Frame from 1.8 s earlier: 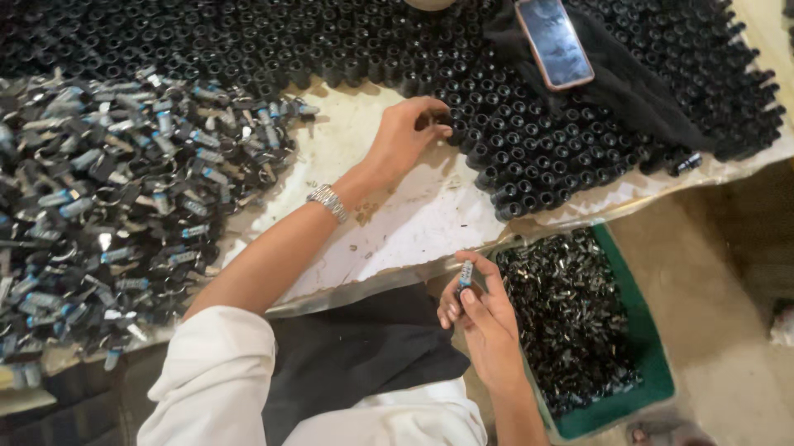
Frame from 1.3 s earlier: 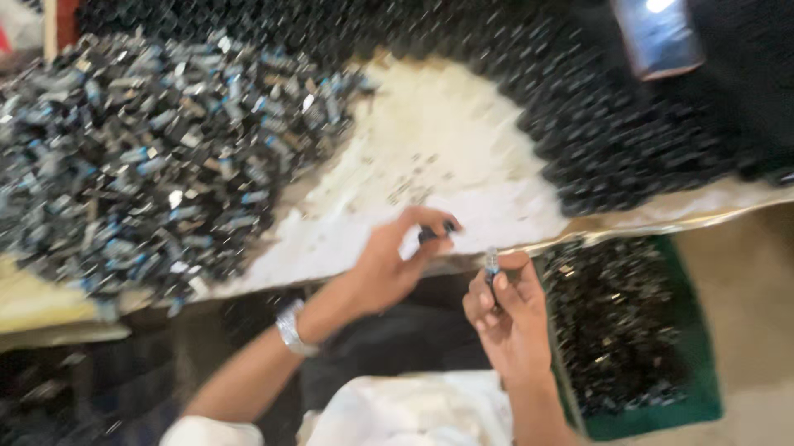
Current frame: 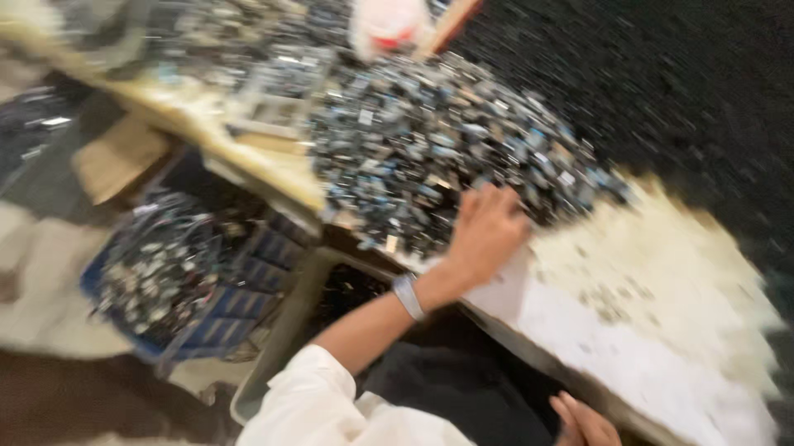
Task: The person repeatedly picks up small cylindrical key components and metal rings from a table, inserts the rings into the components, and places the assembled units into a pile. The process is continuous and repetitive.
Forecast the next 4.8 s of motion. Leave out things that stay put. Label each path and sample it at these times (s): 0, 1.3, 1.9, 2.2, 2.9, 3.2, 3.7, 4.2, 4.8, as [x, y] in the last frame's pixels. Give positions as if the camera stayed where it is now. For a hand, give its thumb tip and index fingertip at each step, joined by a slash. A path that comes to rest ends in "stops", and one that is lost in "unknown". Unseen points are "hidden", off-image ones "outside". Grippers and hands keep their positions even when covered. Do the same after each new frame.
grey and blue lock cylinder with keys: hidden hidden [625, 440] outside [590, 413] [543, 407] hidden hidden hidden
black cylindrical lock housing: hidden hidden hidden [673, 180] [561, 372] [540, 396] hidden hidden hidden
left hand: [518, 237]/[515, 229] [553, 376]/[555, 380] [662, 211]/[664, 202] [687, 192]/[684, 176] [553, 379]/[587, 336] [529, 389]/[572, 366] [470, 332]/[501, 319] [564, 250]/[569, 241] [493, 286]/[533, 285]

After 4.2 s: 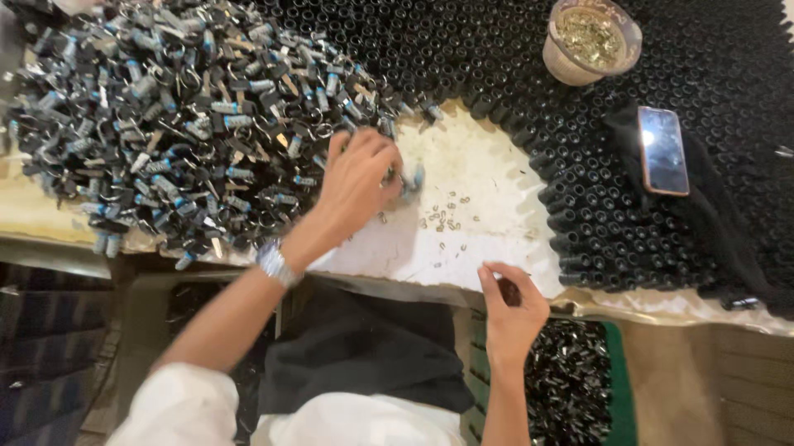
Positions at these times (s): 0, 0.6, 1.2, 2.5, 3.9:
grey and blue lock cylinder with keys: hidden [364, 220] [425, 296] [494, 306] [278, 304]
black cylindrical lock housing: hidden hidden hidden [420, 97] [250, 303]
left hand: [392, 185]/[393, 176] [342, 244]/[376, 229] [419, 308]/[415, 287] [426, 117]/[418, 108] [258, 305]/[266, 269]
right hand: [480, 270]/[487, 265] [459, 302]/[464, 293] [435, 304]/[441, 298] [489, 321]/[497, 289] [420, 292]/[429, 276]

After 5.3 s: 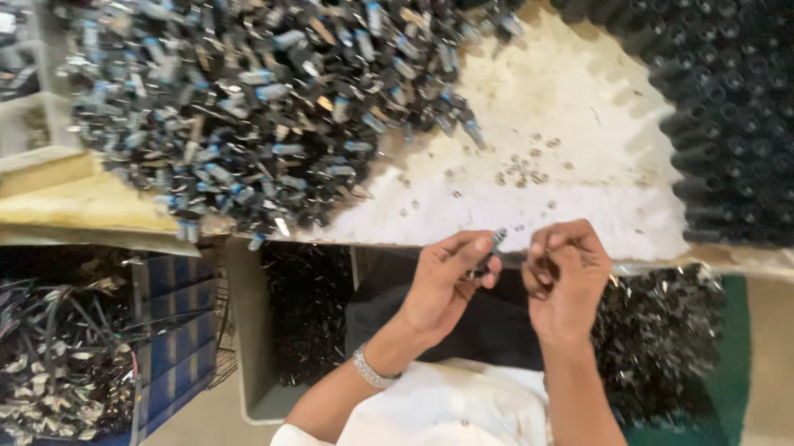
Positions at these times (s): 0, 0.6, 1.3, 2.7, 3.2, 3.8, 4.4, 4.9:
grey and blue lock cylinder with keys: [495, 242] [471, 233] [497, 276] [531, 312] [604, 337] [516, 291] hidden hidden
black cylindrical lock housing: hidden hidden hidden hidden outside [500, 282] hidden hidden
grey and blue lock cylinder with keys: [471, 129] [471, 129] [471, 129] [471, 129] [471, 129] [471, 129] [471, 129] [476, 151]
left hand: [484, 243]/[499, 242] [459, 240]/[471, 235] [481, 277]/[490, 284] [508, 198]/[507, 193] outside [489, 284]/[508, 232] [324, 281]/[343, 252] [476, 171]/[487, 147]
right hand: [548, 239]/[555, 242] [578, 242]/[572, 235] [535, 288]/[539, 280] [530, 318]/[535, 303] [603, 335]/[594, 323] [526, 305]/[529, 294] [527, 262]/[545, 228] [608, 266]/[617, 256]

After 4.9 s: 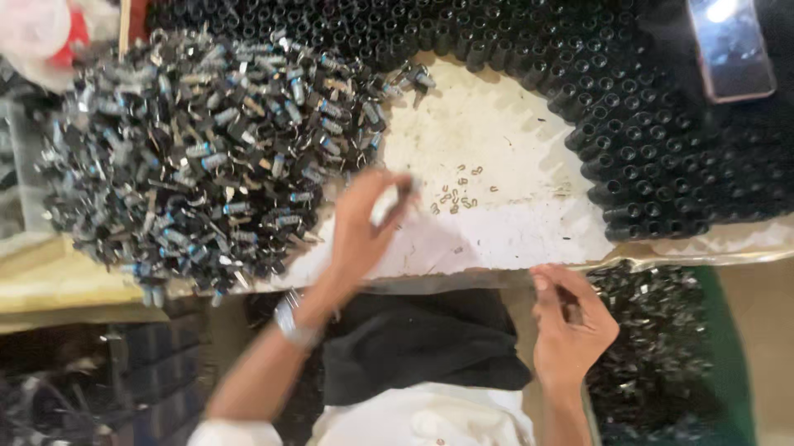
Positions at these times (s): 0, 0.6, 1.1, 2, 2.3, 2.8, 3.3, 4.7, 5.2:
grey and blue lock cylinder with keys: [403, 188] [450, 295] [503, 291] [563, 312] [553, 301] [472, 305] [301, 328] hidden hidden
black cylindrical lock housing: hidden hidden hidden [473, 57] [477, 107] [452, 302] [283, 337] hidden hidden
grey and blue lock cylinder with keys: hidden hidden hidden hidden hidden hidden hidden [465, 295] [518, 303]
left hand: [406, 205]/[411, 183] [445, 309]/[448, 298] [495, 310]/[492, 292] [481, 69]/[477, 47] [496, 113]/[497, 99] [440, 306]/[461, 253] [274, 339]/[289, 313] [452, 294]/[458, 296] [480, 166]/[489, 171]
right hand: [540, 275]/[545, 265] [465, 302]/[470, 293] [516, 298]/[525, 291] [566, 313]/[568, 304] [558, 315]/[553, 294] [482, 327]/[486, 316] [475, 246]/[493, 225] [476, 302]/[485, 295] [526, 304]/[528, 289]

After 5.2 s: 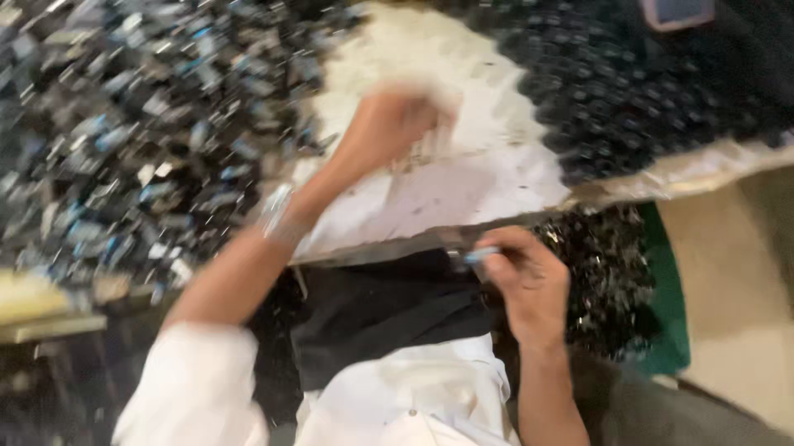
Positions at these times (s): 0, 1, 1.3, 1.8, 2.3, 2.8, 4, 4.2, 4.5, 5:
grey and blue lock cylinder with keys: [478, 255] [432, 243] [406, 271] [356, 293] hidden hidden hidden hidden hidden hidden
black cylindrical lock housing: hidden [388, 241] [388, 268] [325, 295] hidden hidden hidden hidden hidden hidden
grey and blue lock cylinder with keys: [305, 131] [305, 131] [305, 131] [305, 131] [275, 101] [381, 224] [481, 232] [512, 240] [519, 228] [421, 257]
black cylindrical lock housing: hidden hidden hidden hidden hidden hidden hidden outside [428, 37] [404, 252]
left hand: [428, 117]/[438, 123] [377, 253]/[378, 198] [381, 278]/[398, 204] [308, 283]/[316, 269] [318, 140]/[300, 117] [386, 235]/[374, 215] [432, 35]/[433, 21] outside [453, 50]/[445, 34] [404, 255]/[421, 227]
right hand: [486, 255]/[487, 240] [447, 256]/[441, 245] [422, 288]/[409, 283] [372, 288]/[371, 254] [453, 174]/[454, 159] [429, 238]/[434, 218] [488, 231]/[487, 224] [518, 229]/[507, 221] [521, 241]/[518, 208] [433, 263]/[426, 253]

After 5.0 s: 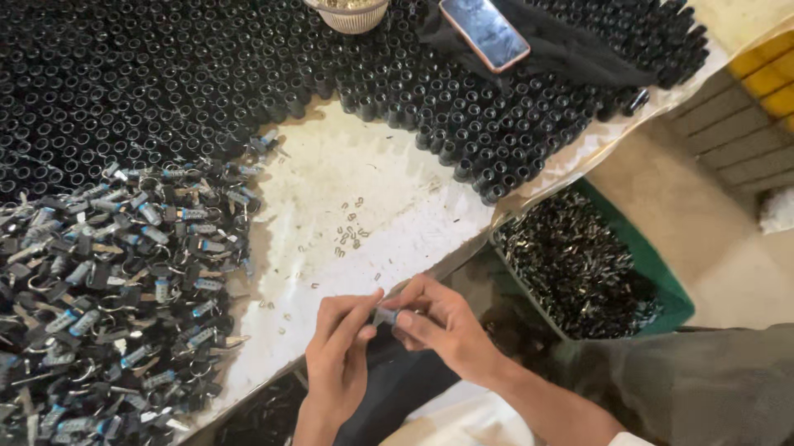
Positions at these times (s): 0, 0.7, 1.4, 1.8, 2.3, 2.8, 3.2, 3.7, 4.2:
grey and blue lock cylinder with keys: [388, 316] [226, 441] hidden hidden hidden hidden hidden hidden hidden
black cylindrical lock housing: [371, 318] outside hidden hidden hidden hidden hidden hidden hidden
grey and blue lock cylinder with keys: hidden hidden hidden [228, 204] [383, 310] [393, 312] [452, 280] [466, 268] [389, 348]
black cylindrical lock housing: hidden hidden hidden hidden hidden hidden hidden [337, 147] [371, 351]
left hand: [373, 320]/[376, 291] outside/[194, 440] [247, 206]/[251, 191] [229, 214]/[225, 197] [369, 317]/[382, 322] [383, 323]/[382, 314] [347, 164]/[352, 160] [351, 141]/[352, 130] [373, 349]/[374, 316]
right hand: [401, 317]/[392, 311] [381, 283]/[377, 275] [414, 268]/[410, 261] [414, 280]/[411, 273] [390, 308]/[392, 299] [405, 320]/[403, 300] [465, 280]/[454, 272] [479, 277]/[469, 262] [409, 359]/[407, 345]

